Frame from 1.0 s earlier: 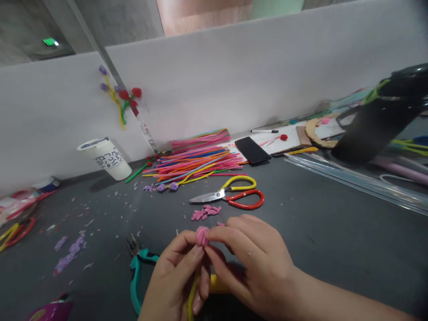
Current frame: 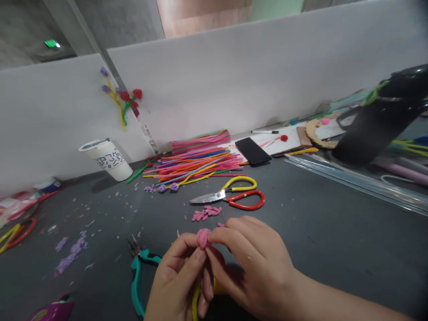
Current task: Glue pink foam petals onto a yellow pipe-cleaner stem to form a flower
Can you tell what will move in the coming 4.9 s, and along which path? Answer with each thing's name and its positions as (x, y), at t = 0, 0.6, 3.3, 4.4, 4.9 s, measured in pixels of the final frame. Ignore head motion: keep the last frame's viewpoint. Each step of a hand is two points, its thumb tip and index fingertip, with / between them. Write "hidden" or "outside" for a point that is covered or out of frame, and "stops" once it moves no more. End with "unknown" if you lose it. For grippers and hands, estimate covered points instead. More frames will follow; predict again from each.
pink flower on yellow pipe-cleaner stem: (203, 239) (201, 239) (194, 245) (161, 221) (154, 218)
yellow hot glue gun: (215, 285) (215, 285) (215, 285) (191, 280) (238, 250)
left hand: (210, 244)/(211, 251) (206, 245)/(208, 250) (201, 245)/(204, 259) (162, 223)/(168, 226) (158, 218)/(163, 228)
right hand: (214, 247)/(208, 246) (215, 247)/(211, 249) (223, 274)/(221, 283) (217, 281)/(204, 274) (211, 262)/(203, 265)

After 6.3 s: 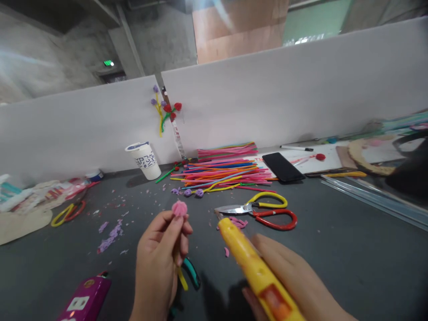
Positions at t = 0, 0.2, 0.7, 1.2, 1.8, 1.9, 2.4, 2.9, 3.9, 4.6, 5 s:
pink flower on yellow pipe-cleaner stem: (179, 211) (190, 215) (201, 217) (192, 215) (201, 221) (201, 221) (201, 221) (190, 215) (211, 223) (208, 229) (216, 230)
yellow hot glue gun: (257, 276) (214, 285) (212, 284) (272, 258) (276, 273) (276, 273) (273, 273) (264, 273) (228, 304) stops
small pink foam petal: (227, 252) (227, 252) (227, 252) (227, 252) (227, 252) (227, 252) (227, 252) (227, 252) hidden (234, 246) (244, 241)
left hand: (188, 214)/(188, 219) (193, 217)/(193, 222) (204, 221)/(205, 227) (197, 218)/(196, 225) (205, 225)/(202, 235) (205, 224)/(202, 235) (206, 224)/(202, 235) (192, 216)/(193, 224) (212, 228)/(214, 239) (235, 242)/(228, 251) (218, 233)/(230, 249)
right hand: (247, 281)/(251, 287) (229, 304)/(228, 286) (235, 309)/(229, 283) (252, 271)/(253, 276) (256, 279)/(243, 288) (255, 276)/(243, 288) (251, 277)/(243, 289) (245, 276)/(261, 295) (230, 241)/(227, 249) (235, 249)/(237, 248) (246, 241)/(251, 245)

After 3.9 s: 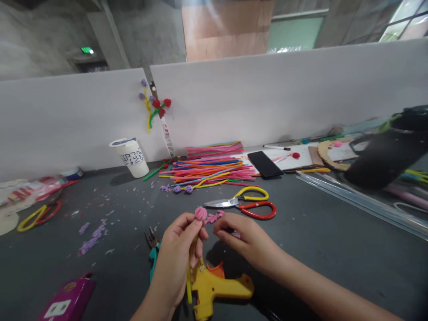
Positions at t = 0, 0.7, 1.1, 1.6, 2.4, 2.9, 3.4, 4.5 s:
pink flower on yellow pipe-cleaner stem: (201, 215) (198, 221) (205, 221) (219, 231) (223, 232) (223, 233) (223, 233) (231, 243)
small pink foam petal: hidden (222, 234) (231, 228) (228, 241) (227, 236) hidden hidden hidden
left hand: (202, 219)/(204, 230) (223, 231)/(217, 239) (207, 224)/(219, 238) (226, 232)/(225, 251) (227, 235)/(229, 257) (230, 237)/(232, 252) (230, 239)/(233, 257) (241, 251)/(246, 258)
right hand: (218, 231)/(215, 239) (223, 237)/(225, 237) (232, 228)/(237, 231) (232, 238)/(235, 244) (231, 236)/(229, 234) (233, 237)/(229, 237) (233, 236)/(228, 237) (245, 248)/(242, 254)

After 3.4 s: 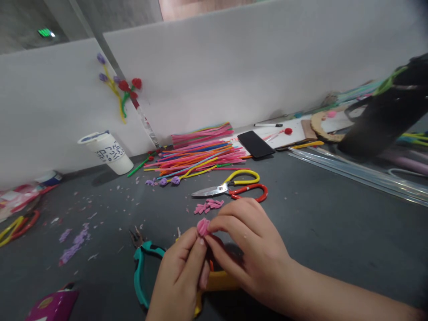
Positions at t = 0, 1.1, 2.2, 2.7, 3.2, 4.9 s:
pink flower on yellow pipe-cleaner stem: (203, 229) (209, 242) (206, 243) (209, 247) (203, 243) (162, 213)
yellow hot glue gun: (212, 282) (212, 282) (212, 282) (212, 282) (212, 282) (246, 249)
left hand: (212, 234)/(217, 253) (219, 250)/(229, 254) (214, 249)/(220, 269) unknown
right hand: (212, 232)/(208, 233) (224, 246)/(220, 256) (220, 245)/(215, 252) (223, 249)/(220, 259) (228, 246)/(219, 256) (212, 283)/(214, 265)

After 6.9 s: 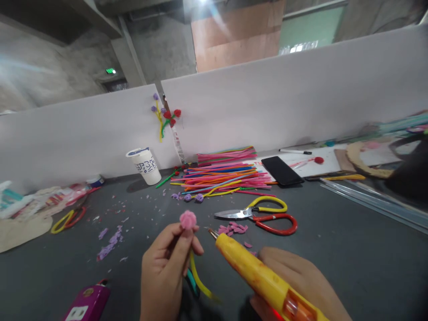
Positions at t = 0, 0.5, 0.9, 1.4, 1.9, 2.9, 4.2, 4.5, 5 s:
pink flower on yellow pipe-cleaner stem: (188, 222) (197, 218) (208, 224) (221, 236) (226, 242) (231, 245) (238, 251) stops
yellow hot glue gun: (269, 283) (219, 296) (237, 299) stops
small pink foam petal: hidden hidden (250, 254) (243, 257) (246, 263) (247, 263) (242, 256) hidden hidden
left hand: (193, 227)/(195, 230) (203, 226)/(205, 229) (213, 231)/(218, 236) (225, 244)/(229, 247) (235, 252)/(242, 256) (237, 253)/(238, 262) (241, 261)/(242, 275) (240, 260)/(241, 273) (247, 263)/(247, 274)
right hand: (246, 282)/(267, 300) (231, 308)/(228, 282) (253, 252)/(250, 254) (244, 252)/(246, 248) (244, 264)/(249, 253) (250, 258)/(256, 266) (246, 262)/(244, 261) (247, 263)/(245, 262) (251, 265)/(249, 269)

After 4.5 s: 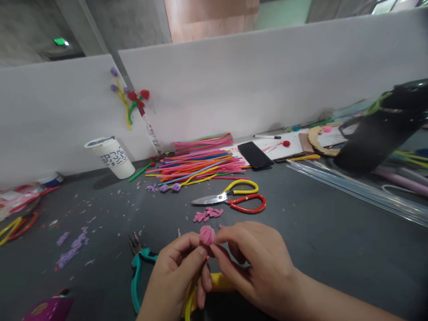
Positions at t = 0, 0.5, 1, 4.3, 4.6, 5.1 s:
pink flower on yellow pipe-cleaner stem: (207, 236) (208, 237) (205, 240) (186, 237) (173, 214) (154, 207)
yellow hot glue gun: (215, 282) (215, 282) (215, 282) (215, 282) (188, 279) (224, 237)
left hand: (209, 244)/(211, 256) (215, 247)/(216, 257) (214, 245)/(213, 250) (189, 235)/(195, 241) (169, 221)/(174, 221) (155, 209)/(156, 218)
right hand: (214, 247)/(212, 246) (217, 248)/(216, 253) (221, 255)/(218, 261) (218, 267)/(215, 278) (199, 291)/(201, 272) (216, 241)/(211, 242)

